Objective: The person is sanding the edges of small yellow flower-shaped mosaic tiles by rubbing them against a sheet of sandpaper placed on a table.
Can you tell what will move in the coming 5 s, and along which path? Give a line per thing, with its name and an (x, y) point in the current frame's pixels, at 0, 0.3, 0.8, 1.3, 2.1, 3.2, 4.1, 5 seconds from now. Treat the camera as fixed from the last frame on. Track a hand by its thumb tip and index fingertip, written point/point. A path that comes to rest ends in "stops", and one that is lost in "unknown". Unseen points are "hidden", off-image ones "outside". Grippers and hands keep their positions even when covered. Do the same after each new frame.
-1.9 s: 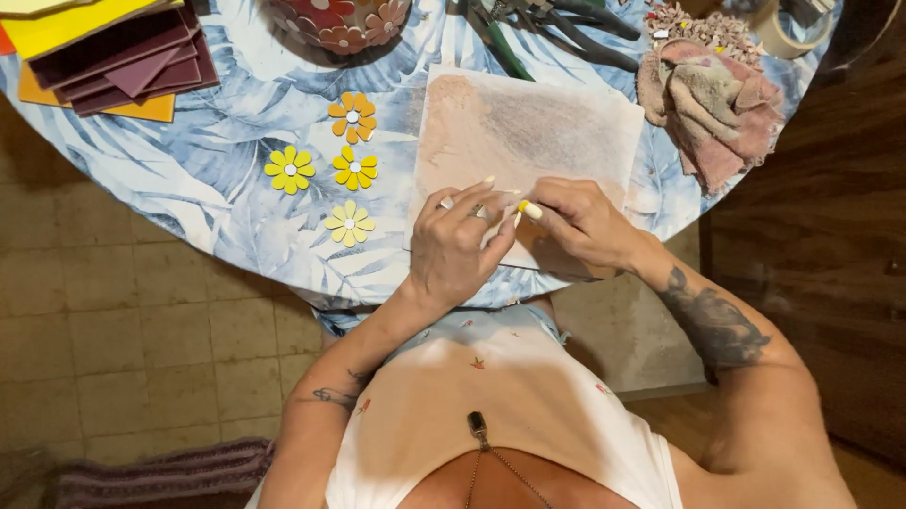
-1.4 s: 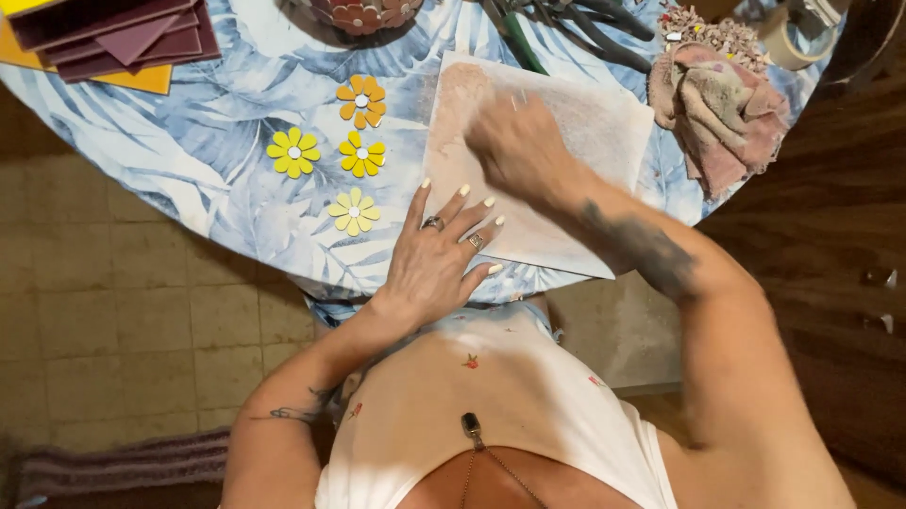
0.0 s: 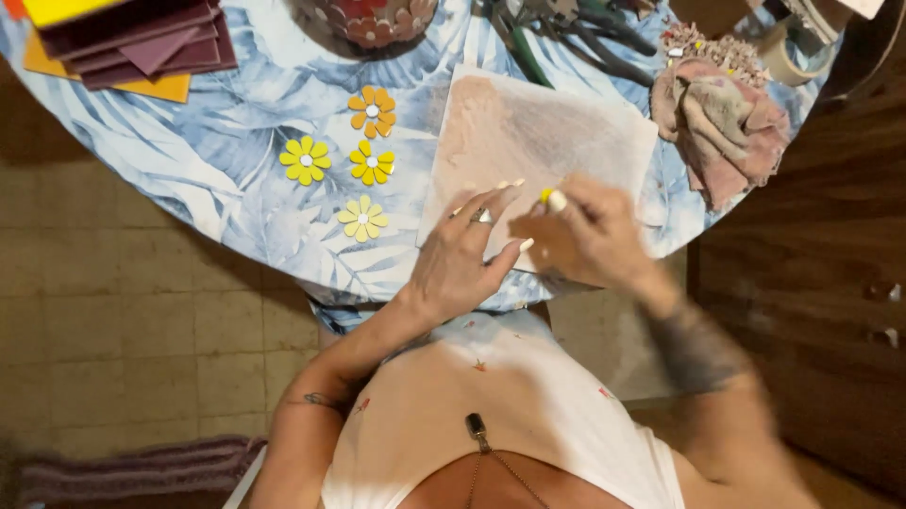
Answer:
small yellow petal-shaped mosaic tile: (546, 197) (546, 203) (550, 213) (542, 221) (536, 200) (543, 208) (540, 204) (549, 203)
left hand: (522, 239)/(522, 188) (542, 227)/(545, 183) (542, 225)/(546, 207) (541, 237)/(544, 208) (527, 252)/(520, 223) (534, 233)/(542, 193) (527, 226)/(534, 204) (517, 261)/(515, 219)
right hand: (547, 202)/(548, 214) (545, 206)/(530, 219) (541, 215)/(535, 241) (549, 217)/(543, 251) (541, 207)/(541, 211) (547, 207)/(535, 229) (548, 202)/(547, 218) (624, 188)/(627, 191)

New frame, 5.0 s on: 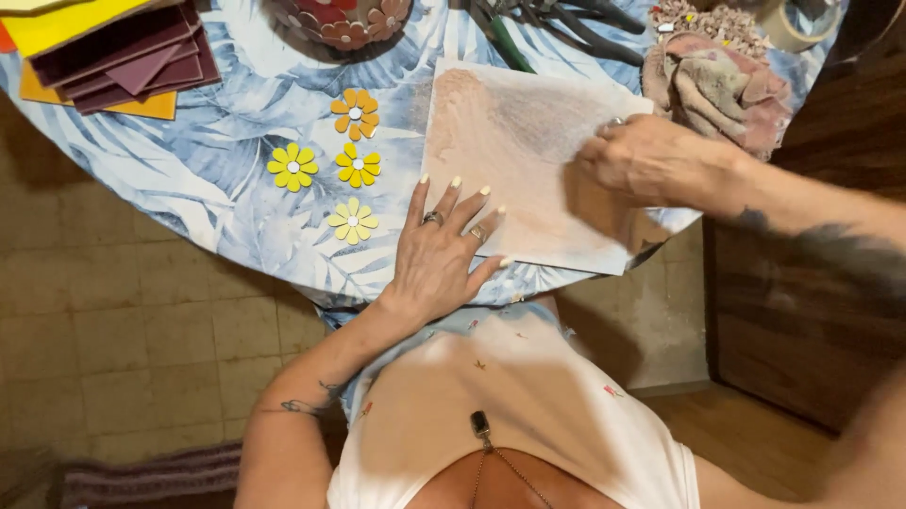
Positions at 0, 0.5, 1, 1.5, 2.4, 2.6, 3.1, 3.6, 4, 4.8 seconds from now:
left hand: (506, 258)/(501, 215) (517, 209)/(531, 179) (518, 210)/(527, 190) (498, 254)/(500, 211) (507, 202)/(528, 185) (509, 193)/(526, 189) (520, 212)/(528, 198) (491, 241)/(500, 207) (499, 249)/(499, 208) (512, 199)/(529, 175)
right hand: (614, 175)/(618, 179) (541, 194)/(539, 225) (533, 194)/(541, 227) (472, 98)/(485, 101) (532, 200)/(519, 220) (531, 199)/(521, 218) (530, 203)/(528, 224) (493, 120)/(513, 128) (548, 164)/(556, 164) (526, 182)/(525, 212)

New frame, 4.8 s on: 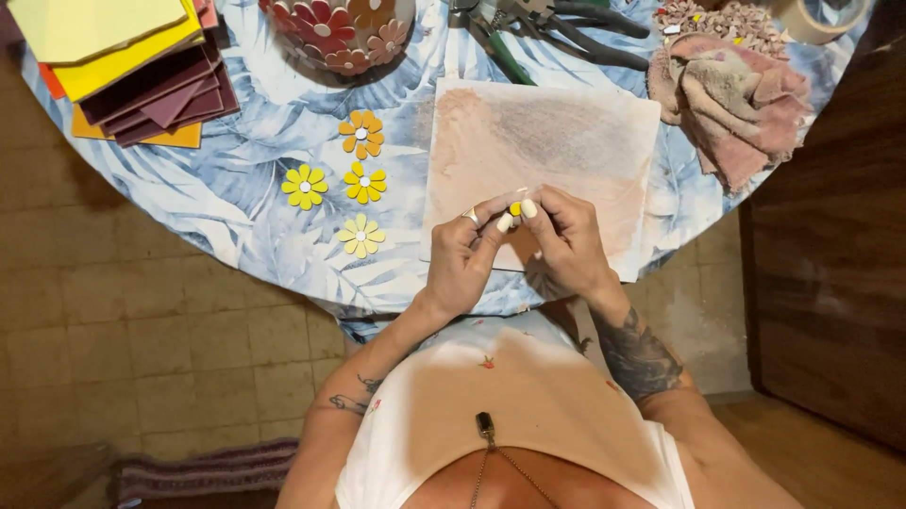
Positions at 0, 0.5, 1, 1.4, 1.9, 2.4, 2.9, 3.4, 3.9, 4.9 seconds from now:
small yellow petal-shaped mosaic tile: (515, 209) (513, 215) hidden hidden hidden (528, 212) (524, 209) (515, 220) (508, 220) (498, 220)
left hand: (507, 214)/(523, 190) (501, 219)/(515, 201) (495, 260)/(508, 232) (502, 263)/(508, 233) (502, 269)/(502, 238) (497, 240)/(503, 202) (513, 242)/(519, 200) (497, 240)/(513, 203) (499, 261)/(503, 225) (481, 254)/(495, 219)
right hand: (520, 197)/(521, 226) (516, 212)/(523, 235) (488, 109)/(497, 123) (569, 223)/(576, 219) (524, 189)/(534, 185) (531, 212)/(538, 225) (529, 203)/(534, 222) (517, 209)/(532, 237) (533, 210)/(541, 205) (506, 209)/(523, 220)

